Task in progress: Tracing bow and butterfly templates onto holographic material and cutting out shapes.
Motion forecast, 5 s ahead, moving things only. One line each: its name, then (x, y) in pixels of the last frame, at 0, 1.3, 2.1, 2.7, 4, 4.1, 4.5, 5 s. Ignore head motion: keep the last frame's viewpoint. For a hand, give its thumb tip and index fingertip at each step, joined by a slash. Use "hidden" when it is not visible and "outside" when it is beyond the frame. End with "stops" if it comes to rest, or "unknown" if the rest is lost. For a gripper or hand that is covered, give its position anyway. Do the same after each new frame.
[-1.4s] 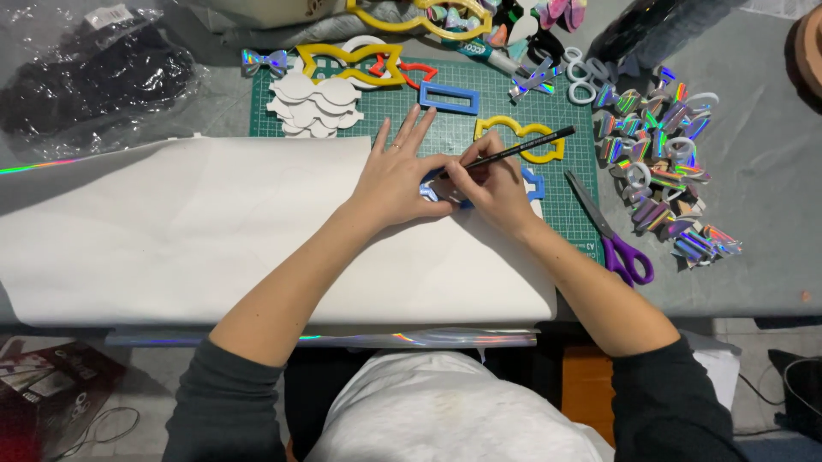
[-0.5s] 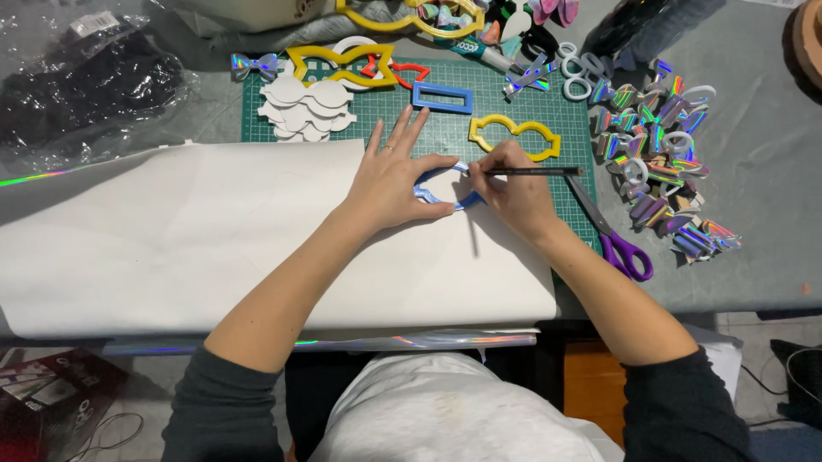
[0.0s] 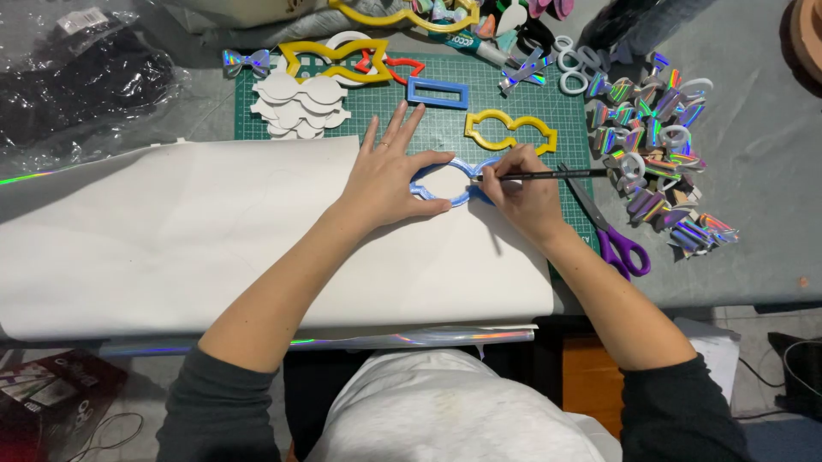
black pencil: (539, 175) (597, 161) (608, 166) (562, 167) (599, 123) (598, 123) (576, 149) (601, 201)
right hand: (482, 171)/(504, 170) (540, 163)/(558, 163) (540, 162)/(560, 163) (502, 172)/(518, 170) (538, 159)/(557, 153) (538, 160)/(557, 153) (534, 168)/(553, 159) (542, 170)/(555, 157)

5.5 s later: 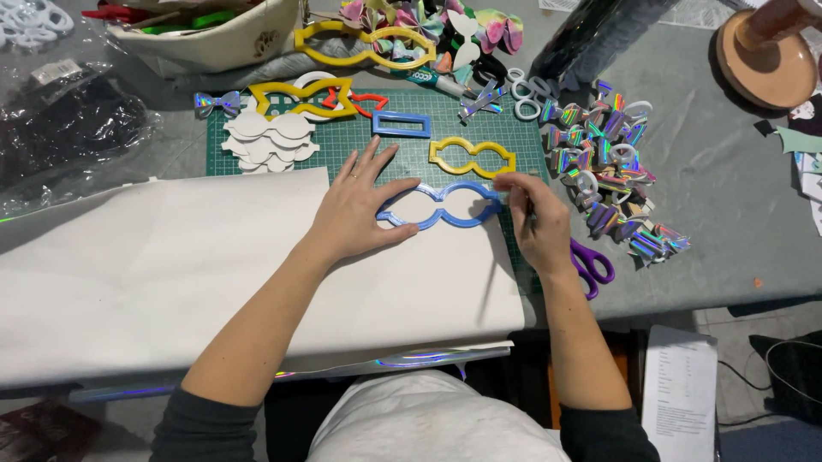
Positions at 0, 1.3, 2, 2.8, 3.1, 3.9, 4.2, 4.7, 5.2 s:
black pencil: (529, 214) (503, 232) (502, 237) (500, 241) (498, 245) (491, 250) (489, 251) (488, 252) (494, 256)
left hand: (415, 233)/(417, 185) (417, 250)/(417, 198) stops
right hand: (507, 195)/(504, 179) (467, 230)/(486, 178) (470, 229)/(483, 188) (473, 221)/(479, 204) (471, 219)/(476, 210) (468, 221)/(471, 214) (466, 223)/(467, 215) (464, 224)/(468, 217) (468, 223)/(474, 221)

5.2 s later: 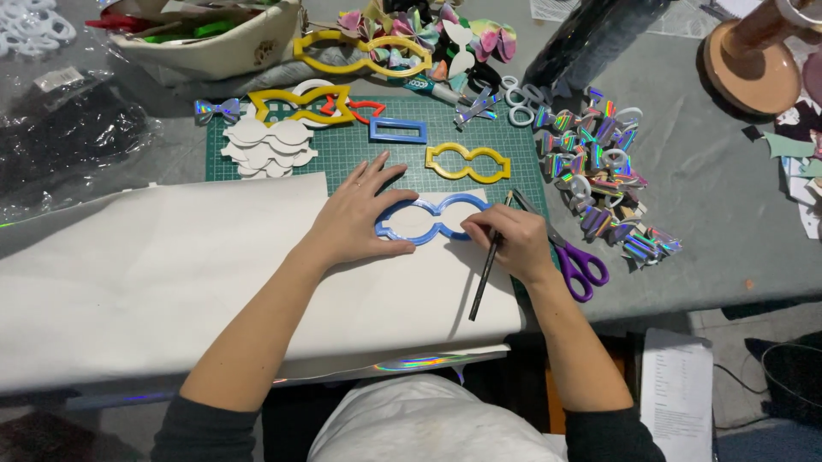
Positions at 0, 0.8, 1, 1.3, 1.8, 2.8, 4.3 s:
left hand: (412, 253)/(414, 200) (413, 254)/(414, 201) (413, 253)/(413, 200) (413, 253)/(414, 201) (412, 253)/(412, 201) (413, 253)/(413, 201) (405, 271)/(392, 214)
right hand: (465, 225)/(470, 223) (464, 226)/(469, 223) (465, 227)/(469, 223) (457, 244)/(482, 184) (462, 230)/(468, 226) (462, 231)/(468, 227) (461, 253)/(473, 179)

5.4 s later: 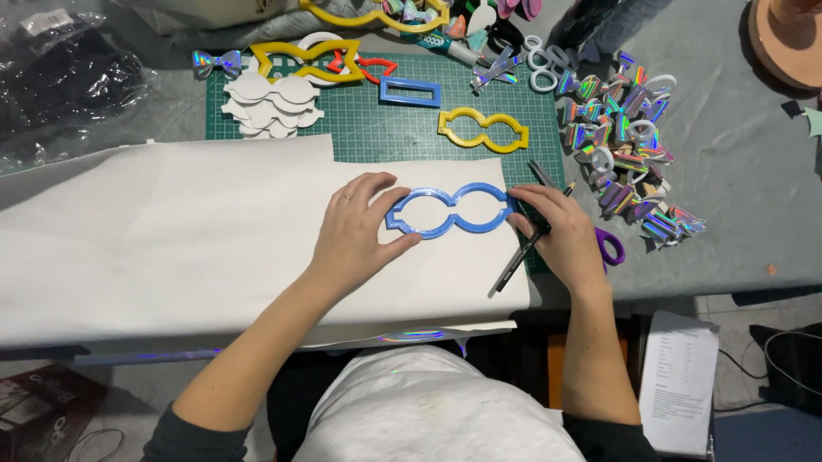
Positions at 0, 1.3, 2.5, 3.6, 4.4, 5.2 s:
black pencil: (534, 239) (538, 240) (537, 238) (538, 238) (570, 213) (471, 193)
left hand: (417, 241)/(404, 194) (419, 244)/(408, 198) (421, 239)/(408, 192) (428, 241)/(413, 195) (433, 245)/(427, 195) (422, 239)/(425, 192)
right hand: (509, 219)/(515, 192) (512, 222)/(518, 196) (512, 219)/(519, 193) (512, 222)/(517, 195) (513, 192)/(505, 188) (419, 203)/(439, 195)

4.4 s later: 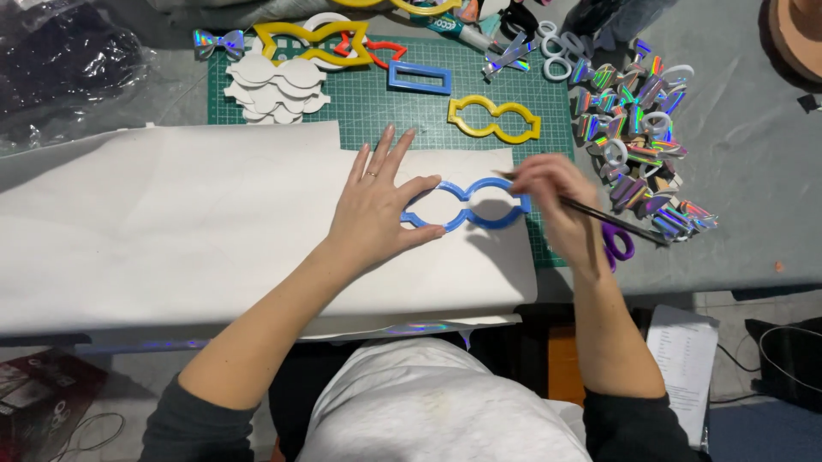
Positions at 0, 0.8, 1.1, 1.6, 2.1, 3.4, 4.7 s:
black pencil: (584, 209) (483, 186) (477, 192) (479, 179) (496, 151) (520, 140) (515, 194)
right hand: (526, 186)/(518, 182) (429, 195)/(449, 187) (421, 198)/(441, 189) (427, 196)/(445, 191) (455, 197)/(471, 188) (477, 181)/(491, 173) (458, 188)/(477, 187)

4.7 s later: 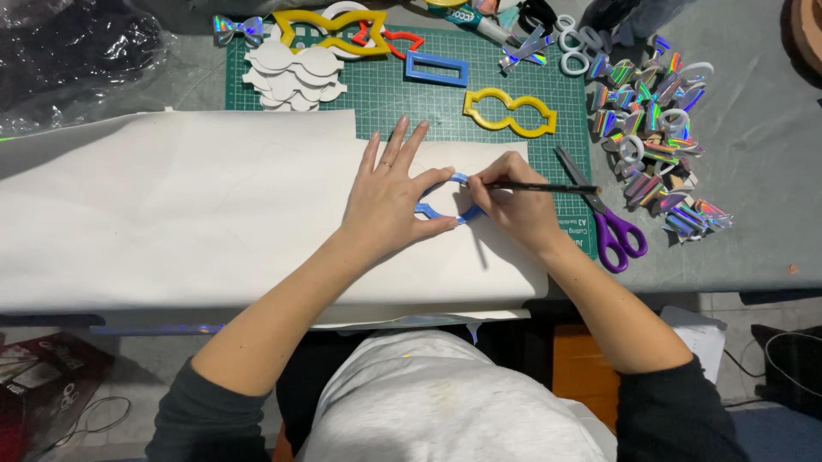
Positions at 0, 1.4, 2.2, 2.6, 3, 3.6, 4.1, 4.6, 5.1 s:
black pencil: (529, 187) (546, 230) (547, 225) (565, 215) (605, 187) (569, 175) (565, 175) (592, 189) (603, 190)
left hand: (453, 229)/(450, 177) (454, 229)/(450, 180) (501, 230)/(504, 179) (500, 230)/(503, 183) (502, 230)/(504, 182) (495, 225)/(503, 181) (497, 225)/(504, 179) (501, 229)/(503, 181) (502, 229)/(504, 181)
right hand: (471, 181)/(490, 180) (511, 223)/(517, 174) (511, 228)/(519, 180) (531, 202)/(526, 170) (549, 176)/(565, 162) (511, 181)/(531, 178) (508, 183)/(527, 181) (533, 183)/(555, 181) (545, 188)/(568, 187)

